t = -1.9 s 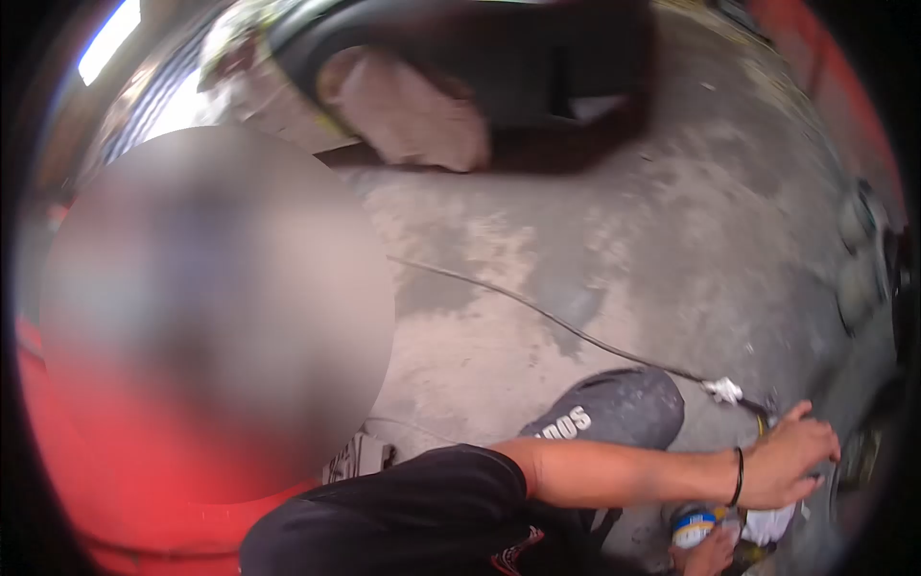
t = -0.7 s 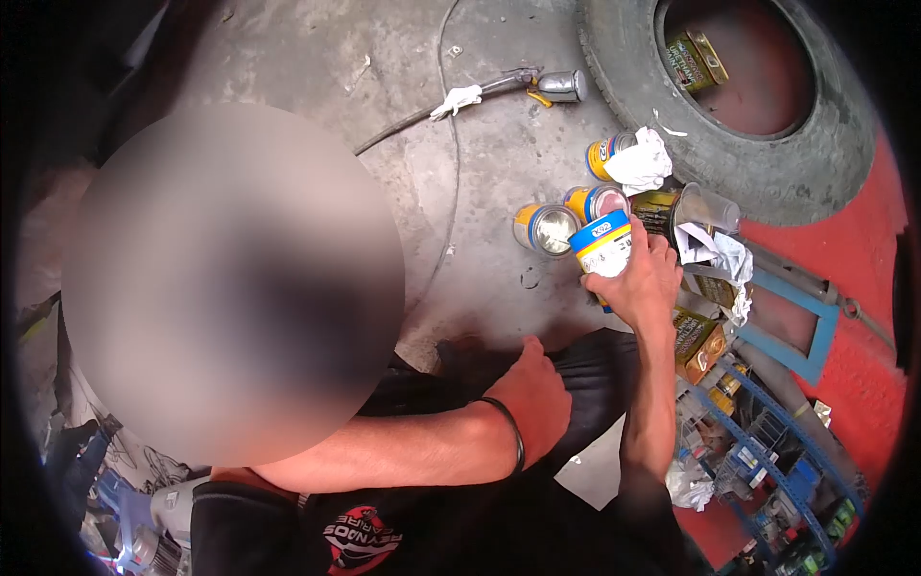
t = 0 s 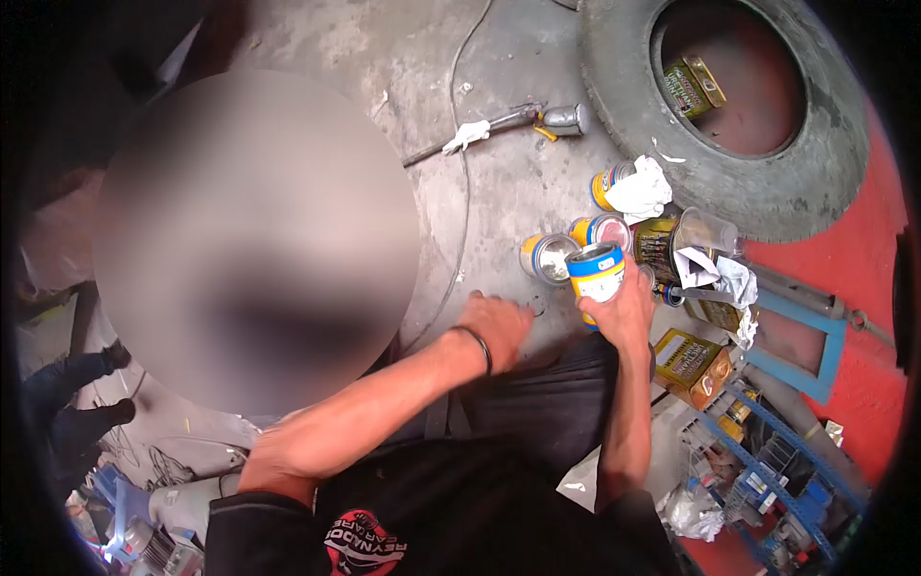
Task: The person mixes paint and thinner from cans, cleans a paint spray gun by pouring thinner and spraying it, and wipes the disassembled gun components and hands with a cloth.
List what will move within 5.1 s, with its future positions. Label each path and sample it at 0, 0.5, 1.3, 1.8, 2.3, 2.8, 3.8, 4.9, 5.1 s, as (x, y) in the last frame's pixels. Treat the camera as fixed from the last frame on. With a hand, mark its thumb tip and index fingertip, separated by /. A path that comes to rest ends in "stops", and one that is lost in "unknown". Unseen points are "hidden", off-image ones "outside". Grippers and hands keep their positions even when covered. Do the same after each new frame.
yellow and blue paint can: (597, 278) (653, 301) (662, 292) (683, 300) (695, 309) (722, 336) (686, 336) (743, 369) (743, 369)
yellow and blue paint can: (548, 258) (561, 262) (549, 233) (570, 260) (576, 273) stops
left hand: (512, 352)/(514, 319) (554, 291)/(545, 230) (561, 265)/(537, 210) (567, 282)/(560, 232) (567, 301)/(567, 246) (531, 317)/(526, 269) (453, 369)/(467, 341) (465, 368)/(477, 344) (459, 366)/(469, 342)
right hand: (586, 302)/(626, 251) (612, 317)/(665, 296) (613, 309)/(667, 274) (625, 303)/(687, 285) (635, 311)/(693, 307) (663, 323)/(710, 332) (658, 322)/(681, 343) (714, 328)/(723, 332) (715, 326)/(723, 326)

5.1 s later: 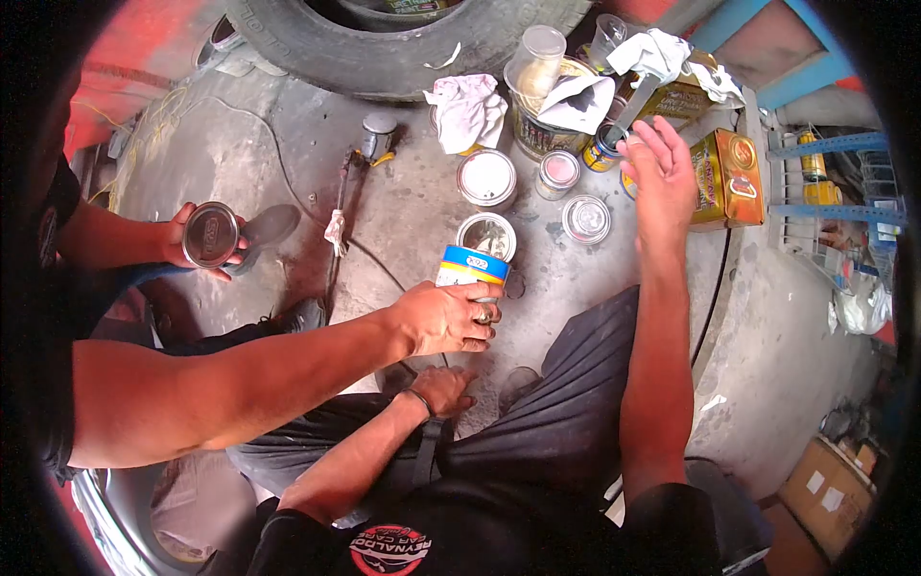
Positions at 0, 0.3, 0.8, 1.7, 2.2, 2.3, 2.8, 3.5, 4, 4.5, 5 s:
left hand: (471, 403)/(471, 374) (467, 394)/(470, 367) (466, 394)/(470, 364) (477, 364)/(474, 349) (458, 369)/(450, 352) (460, 385)/(454, 362) (523, 437)/(536, 395) (560, 421)/(562, 401) (568, 411)/(571, 383) (564, 408)/(567, 375) (562, 406)/(565, 372)
right hand: (634, 137)/(656, 121) (628, 135)/(646, 119) (619, 131)/(637, 116) (661, 142)/(684, 128) (706, 249)/(738, 259) (700, 243)/(737, 253) (704, 202)/(754, 212) (703, 199)/(748, 210) (703, 200)/(748, 206) stops

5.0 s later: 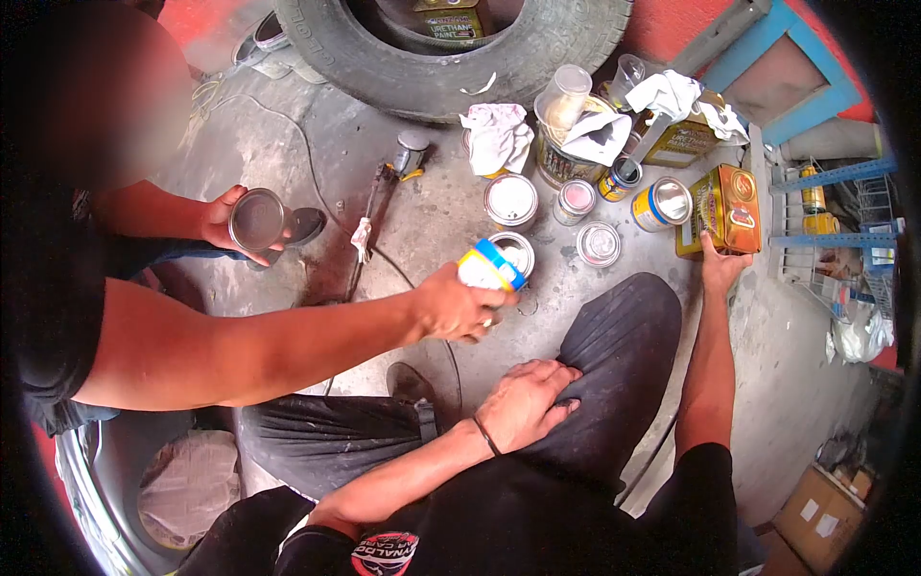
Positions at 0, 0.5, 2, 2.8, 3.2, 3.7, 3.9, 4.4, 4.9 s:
yellow and blue paint can: (489, 271) (489, 271) (303, 204) (413, 193) (425, 199) (419, 242) (415, 249) (416, 254) (443, 279)
round metal can lid: (258, 219) (258, 219) (296, 197) (407, 191) (417, 195) (411, 240) (406, 246) (408, 250) (441, 274)
round metal can lid: (511, 199) (511, 199) (511, 199) (501, 192) (511, 190) (508, 199) (528, 181) (472, 198) (516, 189)
left hand: (572, 406)/(576, 375) (462, 369)/(443, 312) (323, 209)/(278, 218) (421, 220)/(385, 154) (439, 231)/(391, 158) (435, 270)/(391, 213) (432, 276)/(387, 221) (434, 279)/(388, 224) (453, 303)/(426, 249)
right hand: (707, 230)/(743, 232) (707, 229)/(743, 231) (697, 245)/(720, 244) (498, 221)/(513, 170) (505, 215)/(521, 163) (494, 220)/(517, 174) (500, 198)/(528, 165) (469, 221)/(474, 173) (512, 217)/(516, 157)

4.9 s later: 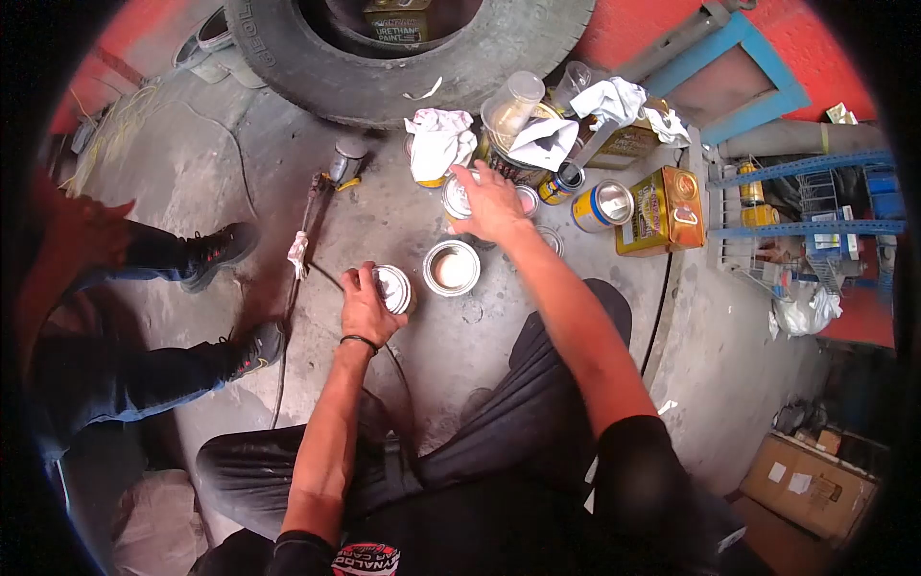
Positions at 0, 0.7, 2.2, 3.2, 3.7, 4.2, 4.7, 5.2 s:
yellow and blue paint can: (389, 292) (403, 295) (370, 285) (447, 237) (450, 244) (457, 254) (504, 250) (651, 174)
round metal can lid: (389, 288) (377, 289) (409, 350) stops
gold rectangular thinner tin: (661, 212) (655, 214) (693, 268) (585, 189) (573, 178) (586, 187) (645, 203) (761, 206)
left hand: (400, 316)/(369, 263) (406, 305)/(358, 270) (400, 307)/(351, 270) (460, 284)/(412, 200) (467, 294)/(418, 208) (470, 296)/(427, 216) (511, 292)/(479, 205) (642, 232)/(633, 123)
right hand: (457, 225)/(461, 164) (649, 230)/(693, 230) (695, 309)/(745, 292) (586, 280)/(570, 207) (571, 274)/(525, 246) (585, 273)/(543, 245) (633, 282)/(625, 233) (755, 287)/(822, 233)

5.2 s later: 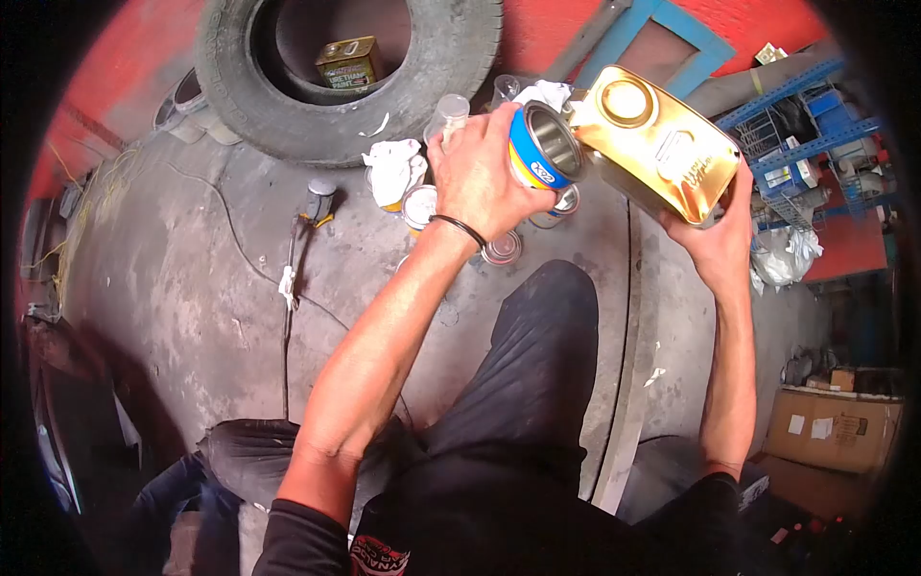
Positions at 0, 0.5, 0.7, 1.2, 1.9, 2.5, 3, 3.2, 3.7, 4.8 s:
yellow and blue paint can: (543, 147) (449, 257) (372, 310) (326, 297) (321, 274) (361, 252) (320, 302) (314, 302) (299, 301) (509, 254)
gold rectangular thinner tin: (655, 144) (632, 199) (611, 181) (600, 169) stops
left hand: (548, 196)/(516, 112) (465, 298)/(419, 230) (396, 347)/(340, 287) (369, 329)/(292, 283) (366, 299)/(280, 271) (318, 320)/(289, 263) (199, 354)/(174, 344) (190, 362)/(170, 356) (192, 361)/(176, 356) (314, 224)/(314, 214)
right hand: (668, 214)/(721, 146) (636, 210)/(674, 201) (616, 190)/(643, 178) (600, 195)/(619, 177) (398, 309)/(401, 270) (370, 254)/(387, 250) (292, 282)/(305, 278) (270, 296)/(282, 293) (286, 277)/(294, 266) (536, 241)/(545, 251)

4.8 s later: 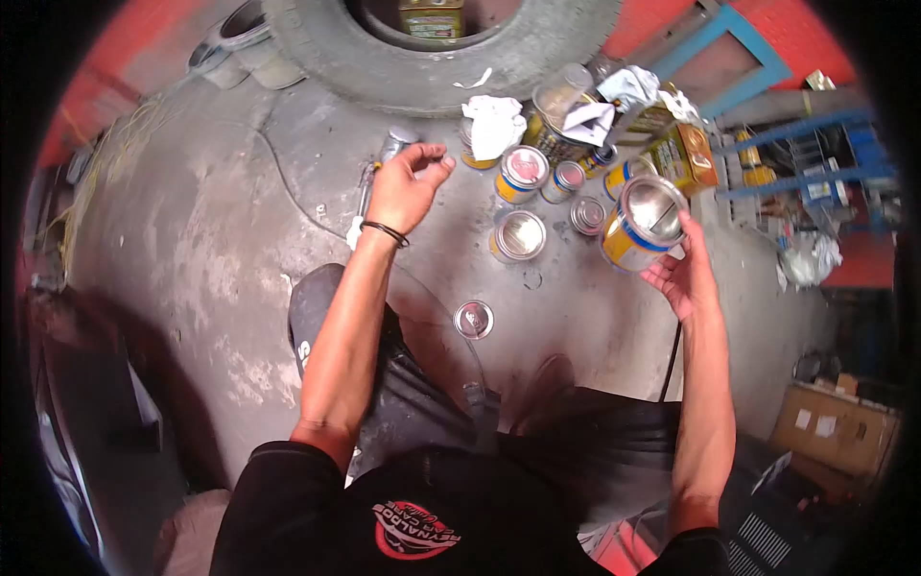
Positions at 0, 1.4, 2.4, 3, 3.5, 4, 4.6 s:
yellow and blue paint can: (643, 223) (608, 228) (558, 215) (531, 217) (541, 212) (536, 216) (564, 224)
left hand: (447, 164)/(438, 154) (415, 114)/(423, 109) (368, 111)/(376, 107) (386, 109)/(394, 104) (388, 109)/(398, 104) (391, 108)/(400, 104) (379, 119)/(385, 114)
right hand: (683, 216)/(664, 225) (629, 229)/(634, 228) (537, 233)/(584, 190) (517, 255)/(545, 204) (524, 255)/(553, 204) (523, 256)/(548, 207) (537, 243)/(581, 208)

